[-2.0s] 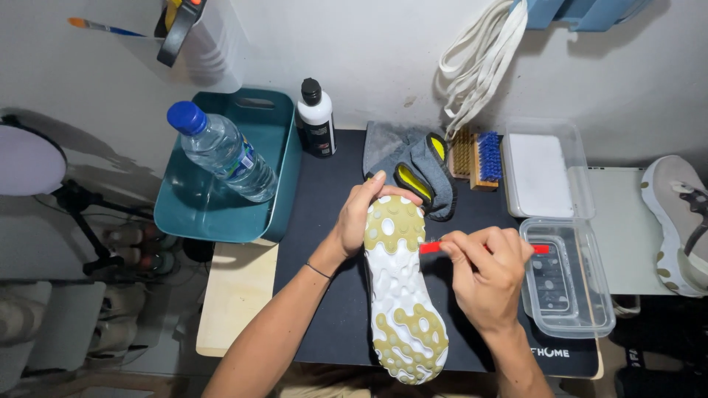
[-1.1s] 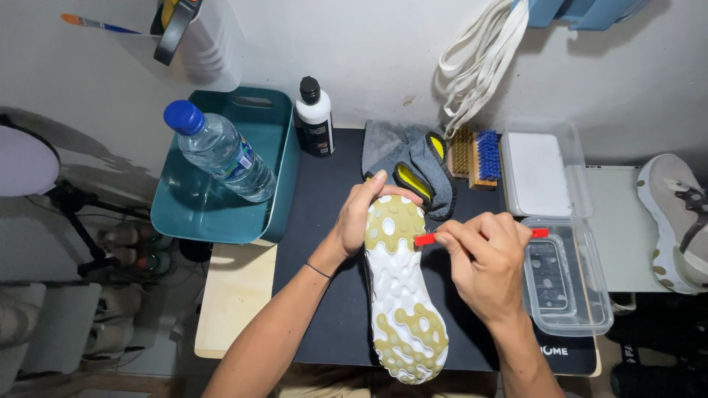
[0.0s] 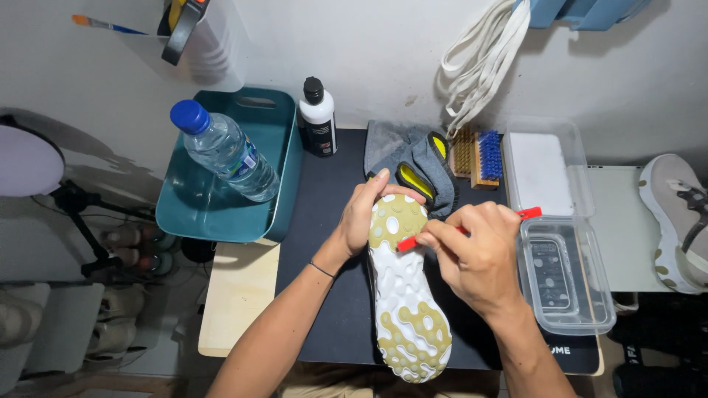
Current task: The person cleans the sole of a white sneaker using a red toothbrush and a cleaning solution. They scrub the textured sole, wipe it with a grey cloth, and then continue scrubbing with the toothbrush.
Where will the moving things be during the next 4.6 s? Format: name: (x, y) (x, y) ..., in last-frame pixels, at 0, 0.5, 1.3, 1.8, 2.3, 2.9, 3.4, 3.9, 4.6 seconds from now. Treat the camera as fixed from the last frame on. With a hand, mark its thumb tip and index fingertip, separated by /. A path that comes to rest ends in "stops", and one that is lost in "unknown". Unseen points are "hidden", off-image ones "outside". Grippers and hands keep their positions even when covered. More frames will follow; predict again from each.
red toothbrush: (469, 228) (460, 203) (465, 203) (450, 256) (475, 261) (469, 260) (468, 259) stops
right hand: (419, 231)/(427, 230) (419, 219)/(423, 219) (421, 220)/(425, 217) (402, 243)/(408, 247) (427, 257)/(463, 270) (429, 260)/(449, 258) (435, 258)/(451, 265) (451, 255)/(450, 260) (449, 256)/(448, 246)

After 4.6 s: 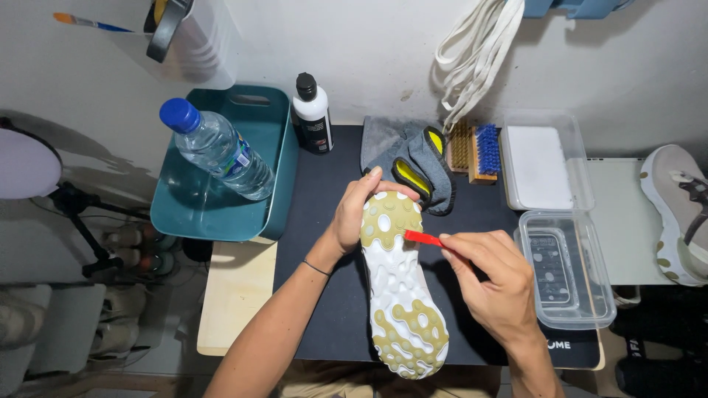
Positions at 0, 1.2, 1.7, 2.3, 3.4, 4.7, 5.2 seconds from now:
red toothbrush: (462, 250) (476, 237) (466, 242) (441, 240) (461, 254) (475, 233) (475, 233)
right hand: (444, 252)/(443, 242) (438, 230)/(452, 239) (431, 241)/(447, 254) (398, 239)/(416, 248) (416, 247)/(437, 267) (436, 224)/(451, 238) (435, 227)/(451, 241)

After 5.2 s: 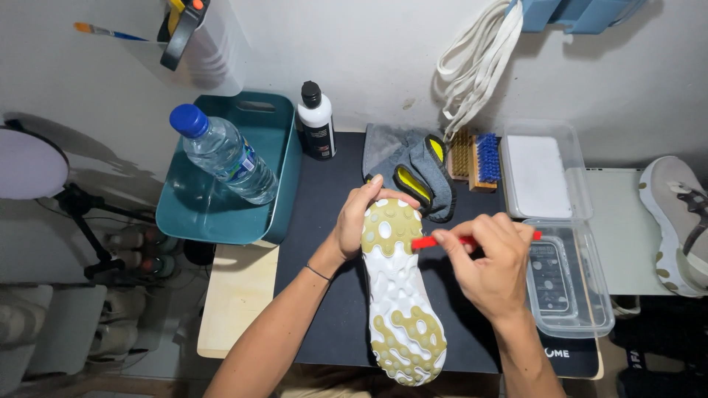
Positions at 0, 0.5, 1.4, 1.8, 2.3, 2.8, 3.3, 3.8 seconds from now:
white sneaker with olive-patterned sole: (399, 291) (400, 291) (394, 288) (384, 281) (381, 274) stops
red toothbrush: (475, 240) (459, 259) (572, 212) (557, 202) stops
grey and yellow cloth: (425, 177) (425, 177) (425, 177) (425, 177) (416, 165) (430, 181) (398, 239) (393, 246)
left hand: (381, 176)/(416, 209) (381, 176)/(417, 208) (367, 174)/(412, 198) (342, 166)/(390, 188) (340, 162)/(388, 184) (340, 163)/(387, 184) (342, 160)/(386, 189) (342, 161)/(385, 190)
right hand: (436, 233)/(451, 248) (416, 258)/(438, 269) (576, 219)/(571, 203) (547, 201)/(549, 191) (402, 169)/(441, 135) (435, 182)/(443, 168) (390, 252)/(380, 221) (408, 252)/(380, 225)

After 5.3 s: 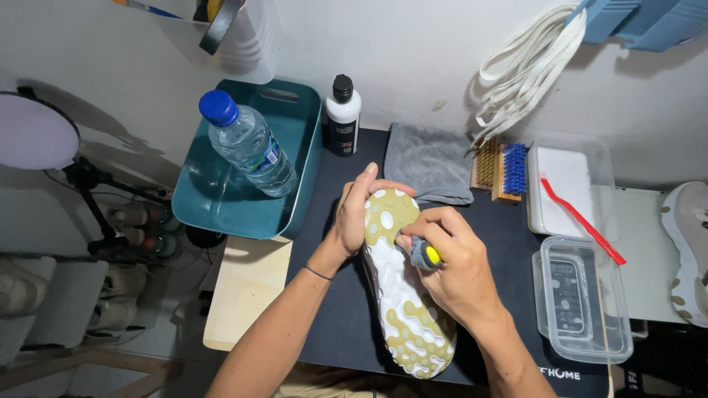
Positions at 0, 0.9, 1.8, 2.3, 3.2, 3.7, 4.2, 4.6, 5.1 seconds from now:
grey and yellow cloth: (421, 251) (407, 270) (412, 281) (432, 259) (442, 262) (441, 278) (433, 280) (428, 264) (426, 291)
right hand: (404, 236)/(403, 233) (420, 272)/(392, 247) (429, 291)/(399, 255) (422, 249)/(410, 231) (429, 252)/(425, 239) (430, 276)/(425, 272) (412, 273)/(410, 272) (408, 267)/(435, 275) (407, 276)/(408, 270)

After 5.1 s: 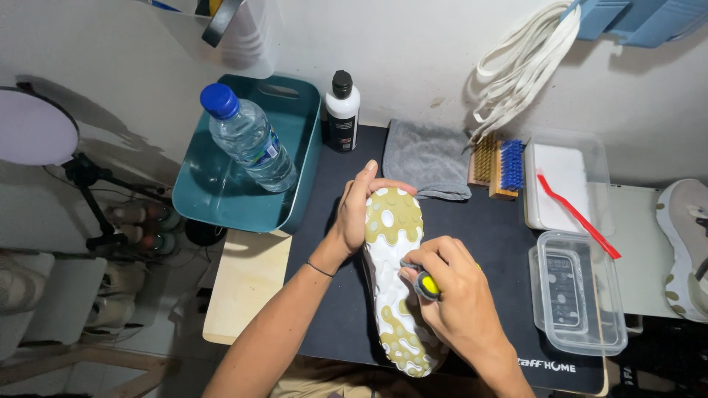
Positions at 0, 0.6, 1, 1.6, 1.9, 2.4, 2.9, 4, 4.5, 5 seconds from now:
grey and yellow cloth: (425, 283) (412, 260) (418, 272) (420, 267) (417, 272) (415, 288) (415, 266) (420, 276) (411, 268) (419, 281)
right hand: (406, 268)/(407, 262) (376, 250)/(374, 240) (408, 269)/(376, 261) (387, 264)/(364, 246) (393, 286)/(372, 274) (386, 283)/(384, 264) (400, 247)/(413, 249) (403, 285)/(389, 268) (378, 281)/(385, 239) (424, 278)/(401, 255)

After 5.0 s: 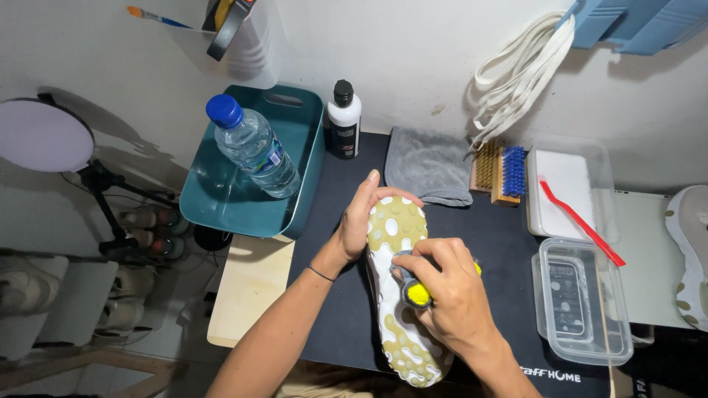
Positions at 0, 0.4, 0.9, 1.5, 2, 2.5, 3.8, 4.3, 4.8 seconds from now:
grey and yellow cloth: (417, 285) (435, 257) (429, 273) (405, 264) (431, 297) (476, 261) (435, 264) (453, 273) (434, 270)
left hand: (378, 172)/(420, 209) (381, 174)/(422, 207) (380, 174)/(421, 211) (379, 174)/(420, 212) (381, 174)/(421, 210) (376, 173)/(425, 202) (396, 187)/(418, 200) (385, 187)/(413, 200) (381, 187)/(412, 199)
right hand: (422, 282)/(399, 260) (419, 247)/(427, 229) (437, 271)/(409, 253) (408, 250)/(391, 240) (420, 296)/(407, 287) (451, 250)/(469, 223) (420, 256)/(419, 233) (435, 267)/(425, 251) (421, 262)/(416, 247)

